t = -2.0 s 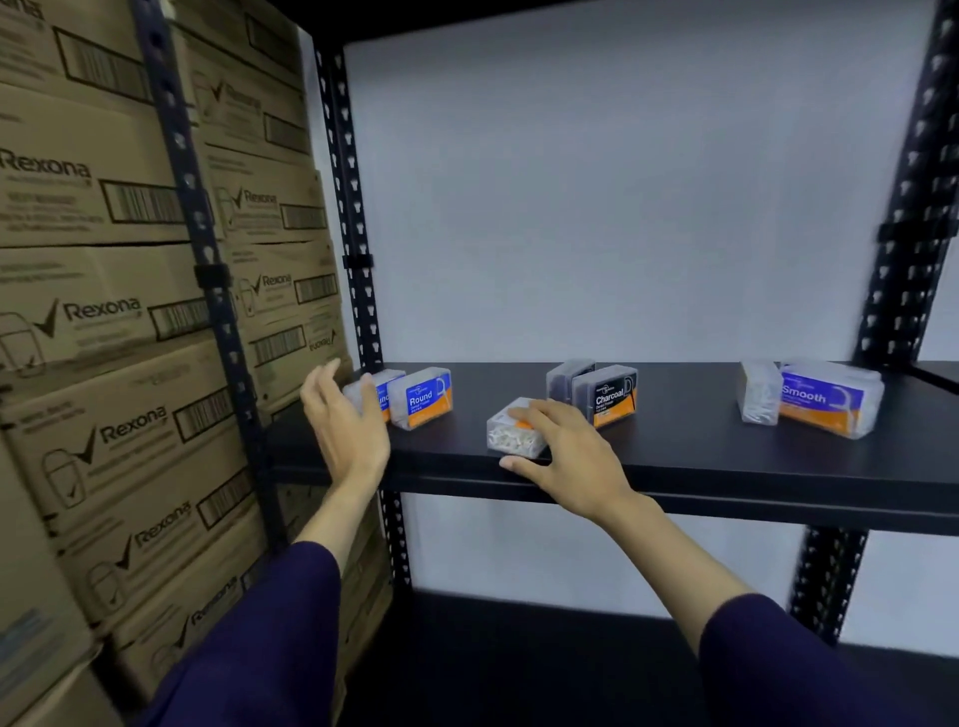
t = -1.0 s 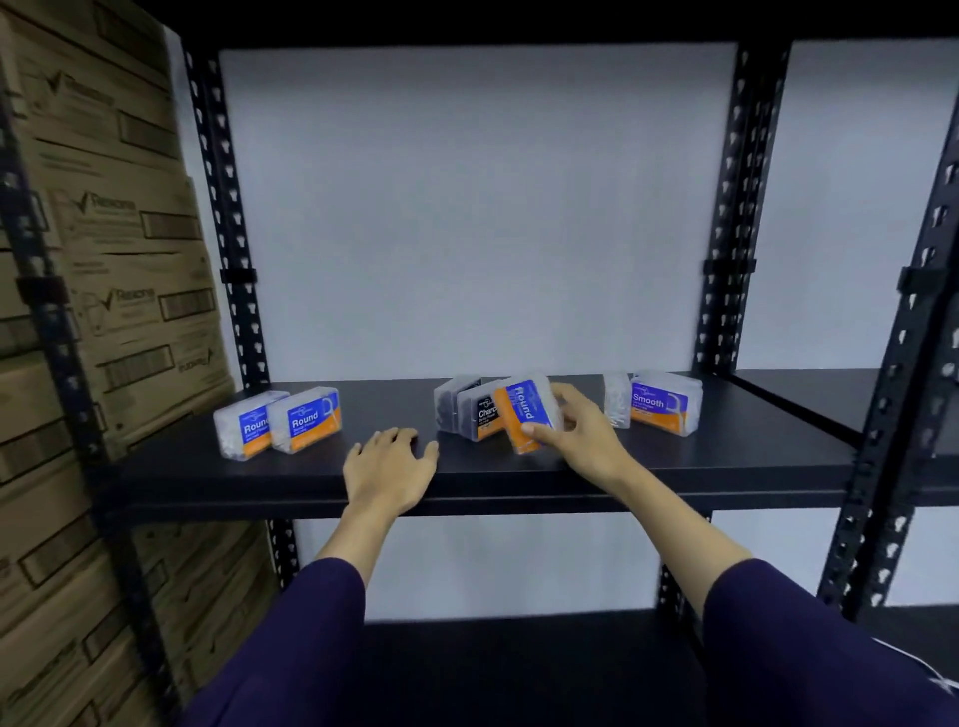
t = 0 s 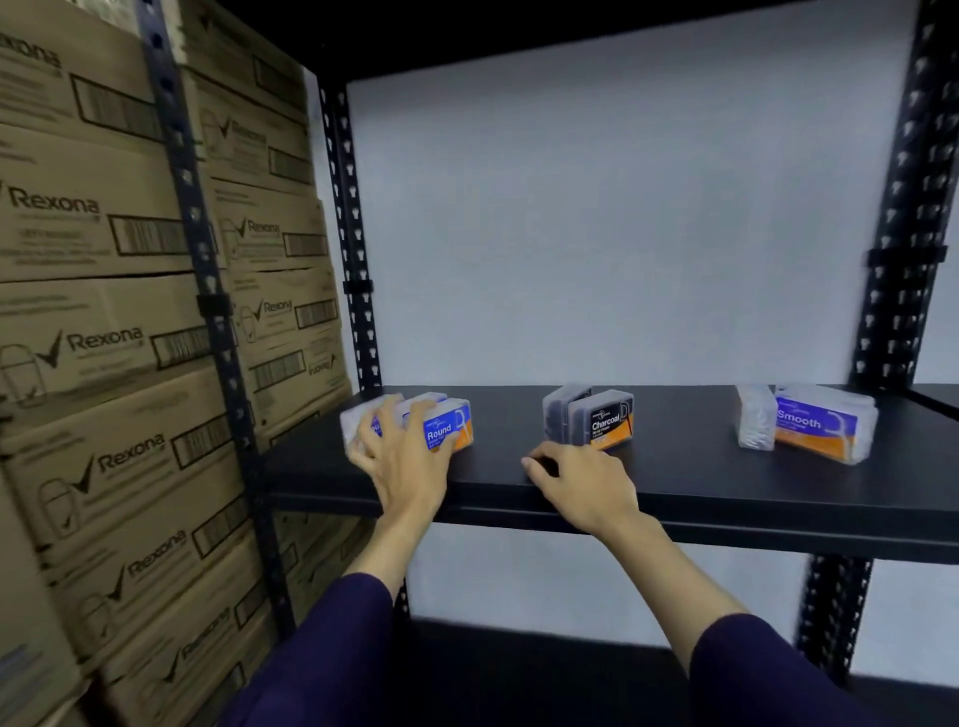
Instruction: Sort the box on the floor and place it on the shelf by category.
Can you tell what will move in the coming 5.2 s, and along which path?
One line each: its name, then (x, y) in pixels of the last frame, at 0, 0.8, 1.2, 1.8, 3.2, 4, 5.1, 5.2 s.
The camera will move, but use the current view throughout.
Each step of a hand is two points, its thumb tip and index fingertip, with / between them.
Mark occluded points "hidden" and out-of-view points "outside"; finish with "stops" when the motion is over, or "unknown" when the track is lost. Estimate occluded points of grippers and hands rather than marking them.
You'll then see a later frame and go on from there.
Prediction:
black and orange Charcoal floss box: hidden hidden outside outside (655, 621) (537, 443) (549, 421) (546, 432)
black and orange Charcoal floss box: hidden hidden outside outside (773, 659) (665, 436) (644, 427) (644, 427)
left hand: (454, 435)/(432, 404) (468, 427)/(470, 420) (583, 542)/(581, 525) outside (668, 642)/(636, 573) (553, 459)/(528, 407) (552, 409)/(548, 388) (550, 425)/(537, 410)
right hand: (529, 453)/(529, 459) (539, 456)/(544, 471) (656, 551)/(648, 535) outside (771, 667)/(787, 629) (665, 468)/(706, 431) (663, 457)/(684, 465) (658, 458)/(681, 466)

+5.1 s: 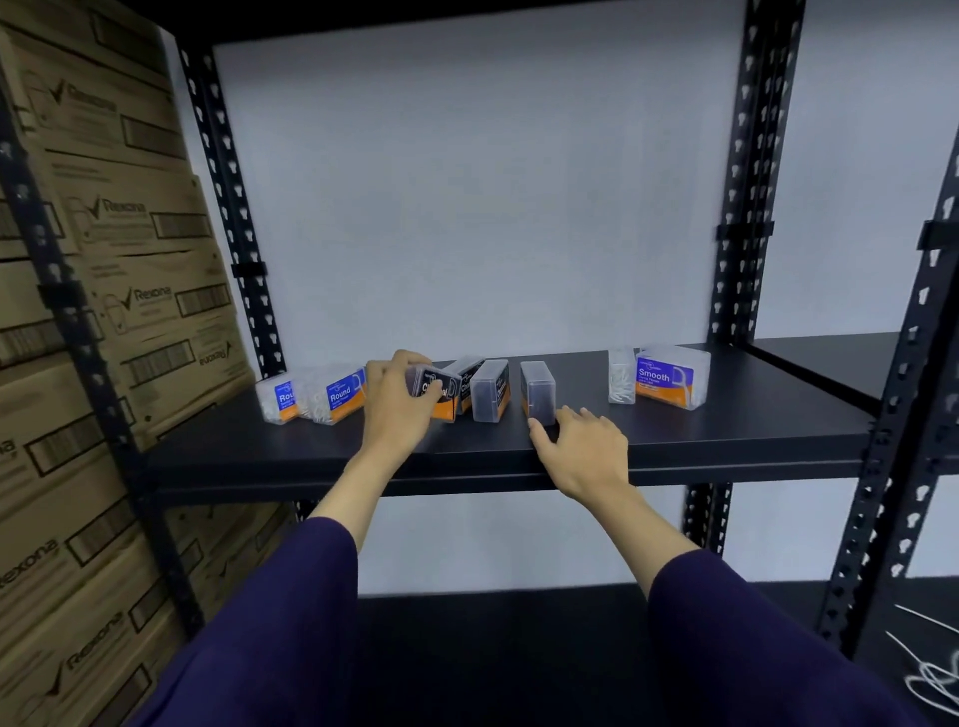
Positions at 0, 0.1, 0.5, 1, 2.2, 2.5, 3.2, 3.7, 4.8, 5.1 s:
black and orange Charcoal floss box: (436, 393) (434, 403) (447, 393) stops
purple and orange Smooth floss box: outside outside outside outside outside outside outside outside (521, 502) (557, 412)
blue and orange Round floss box: outside outside outside outside outside outside outside outside (638, 552) (669, 466)
left hand: (437, 381)/(433, 362) (437, 396)/(424, 383) (446, 392)/(436, 382) (457, 389)/(449, 358) (541, 649)/(545, 644) outside outside outside (537, 521)/(507, 497) (559, 420)/(538, 392)
right hand: (537, 417)/(560, 422) (533, 418)/(557, 424) (539, 418)/(558, 421) (548, 413)/(550, 418) (627, 658)/(625, 630) outside/(616, 718) outside outside (614, 548)/(643, 529) (641, 471)/(676, 456)

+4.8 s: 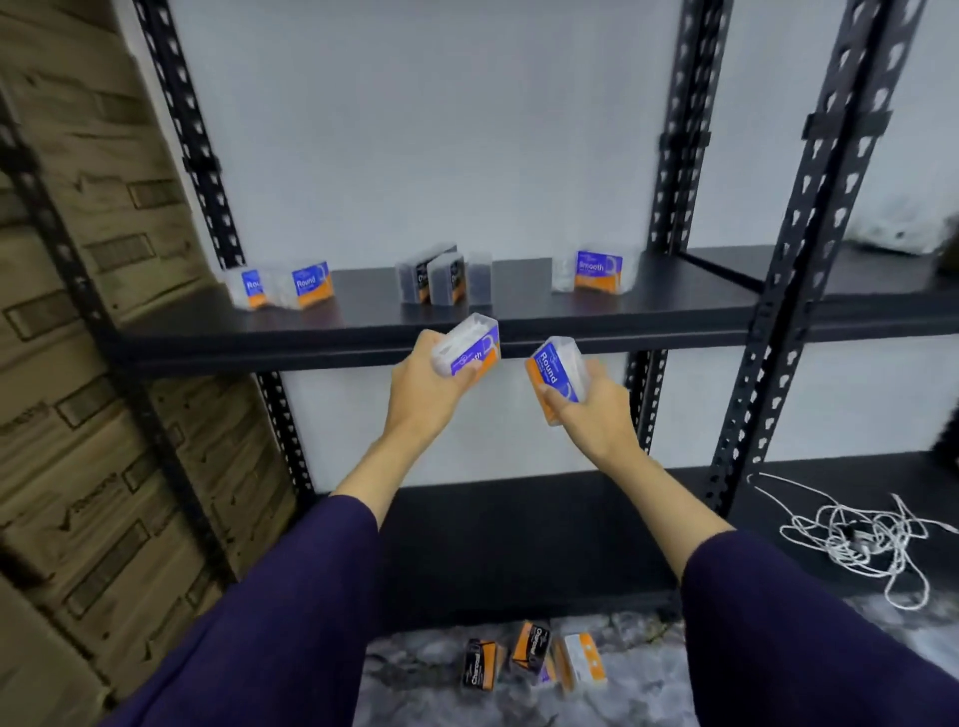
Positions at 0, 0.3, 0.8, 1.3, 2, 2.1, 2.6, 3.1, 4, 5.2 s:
purple and orange Smooth floss box: (468, 348) (501, 280) (562, 279) stops
blue and orange Round floss box: (557, 376) (585, 314) (633, 299) (450, 288) (270, 288) (265, 286) stops
black and orange Charcoal floss box: (530, 646) (530, 646) (530, 646) (530, 646) (530, 646) (530, 646) (530, 646) (530, 646) (530, 646) (533, 591)
blue and orange Round floss box: (580, 660) (580, 660) (580, 660) (580, 660) (580, 660) (580, 660) (580, 660) (580, 660) (580, 660) (579, 603)
left hand: (481, 363)/(457, 347) (502, 287)/(485, 262) (557, 269)/(547, 247) (443, 270)/(445, 251) (275, 298)/(255, 273) (265, 299)/(246, 273) (249, 317)/(241, 268) (319, 292)/(324, 291) (524, 580)/(522, 578) (539, 606)/(524, 591)
right hand: (543, 386)/(568, 373) (567, 326)/(597, 315) (613, 309)/(639, 298) (448, 293)/(476, 272) (388, 309)/(392, 302) (388, 310)/(391, 301) (388, 312)/(391, 303) (398, 324)/(406, 317) (579, 597)/(581, 593) (567, 616)/(590, 595)

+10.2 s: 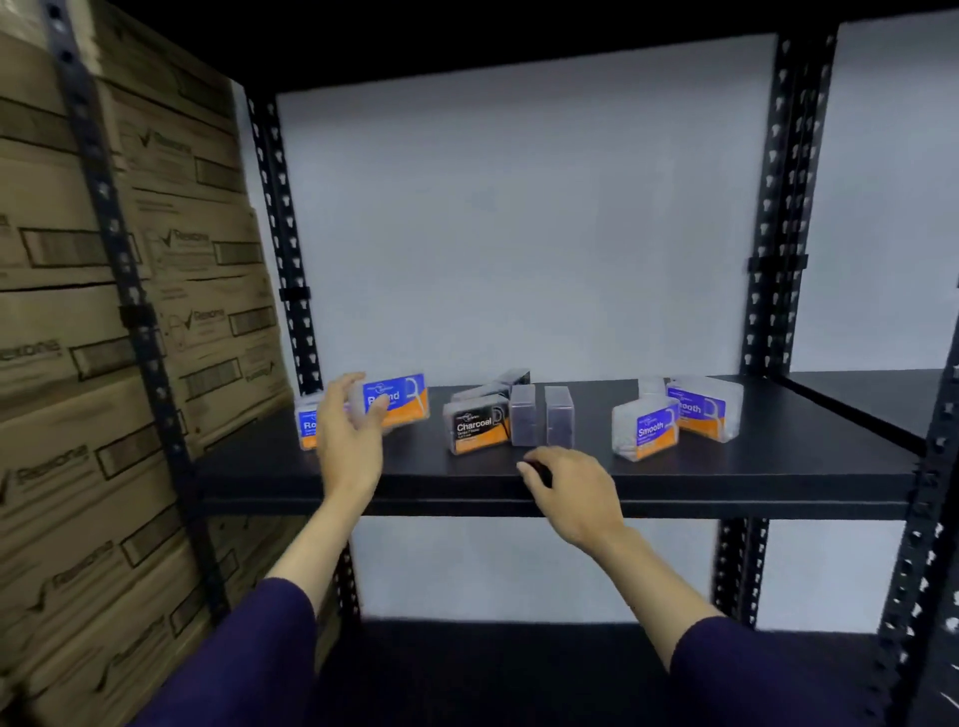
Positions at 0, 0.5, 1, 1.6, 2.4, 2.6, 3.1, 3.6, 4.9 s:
blue and orange Round floss box: (391, 400) (349, 425) stops
black and orange Charcoal floss box: hidden hidden hidden outside outside outside outside (544, 564) (511, 437)
blue and orange Round floss box: hidden hidden hidden outside outside outside outside (681, 580) (489, 415)
left hand: (381, 395)/(366, 373) (381, 440)/(351, 406) (439, 444)/(439, 432) outside/(575, 714) outside outside outside (551, 557)/(543, 514) (489, 413)/(475, 382)
right hand: (522, 462)/(524, 462) (526, 456)/(527, 456) (534, 490)/(543, 471) outside outside outside outside (668, 536)/(678, 519) (543, 435)/(555, 408)

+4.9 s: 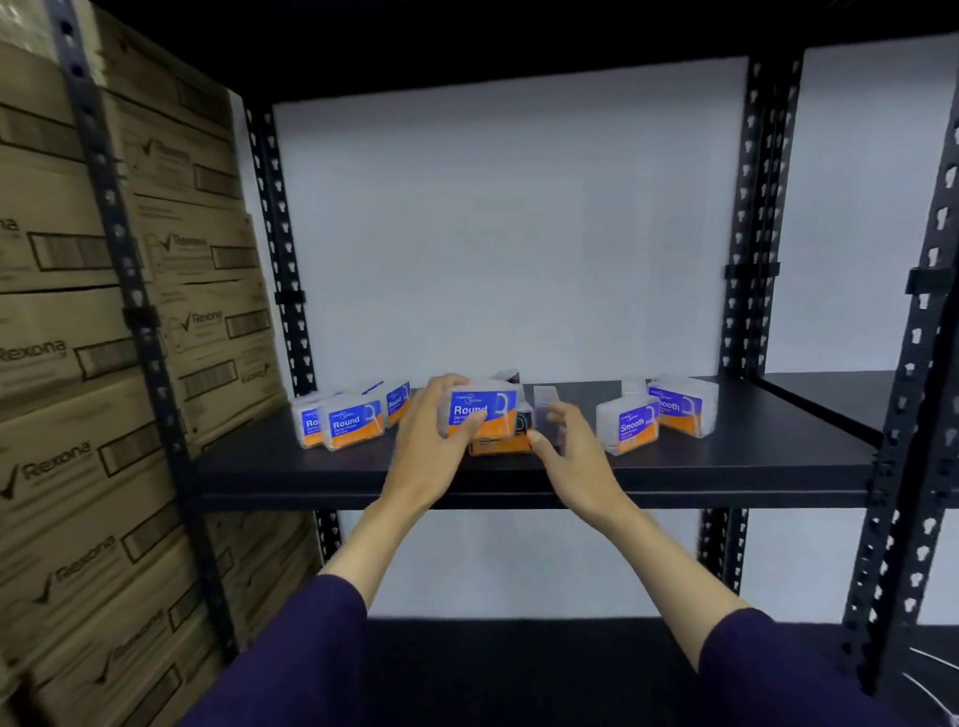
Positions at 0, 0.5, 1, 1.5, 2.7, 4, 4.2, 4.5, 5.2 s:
blue and orange Round floss box: (481, 409) (361, 423) (372, 411) (384, 422) stops
purple and orange Smooth floss box: outside outside outside outside outside outside outside outside (748, 432)
purple and orange Smooth floss box: outside outside outside outside outside outside outside (532, 683) (627, 441)
left hand: (481, 409)/(467, 380) (388, 435)/(366, 408) (403, 420)/(377, 392) (456, 470)/(456, 470) outside outside outside (546, 722)/(532, 680) (658, 464)/(641, 418)
right hand: (531, 430)/(543, 405) (535, 501)/(547, 464) (532, 493)/(544, 451) (560, 518)/(562, 488) outside outside outside outside/(637, 711) (761, 429)/(770, 404)

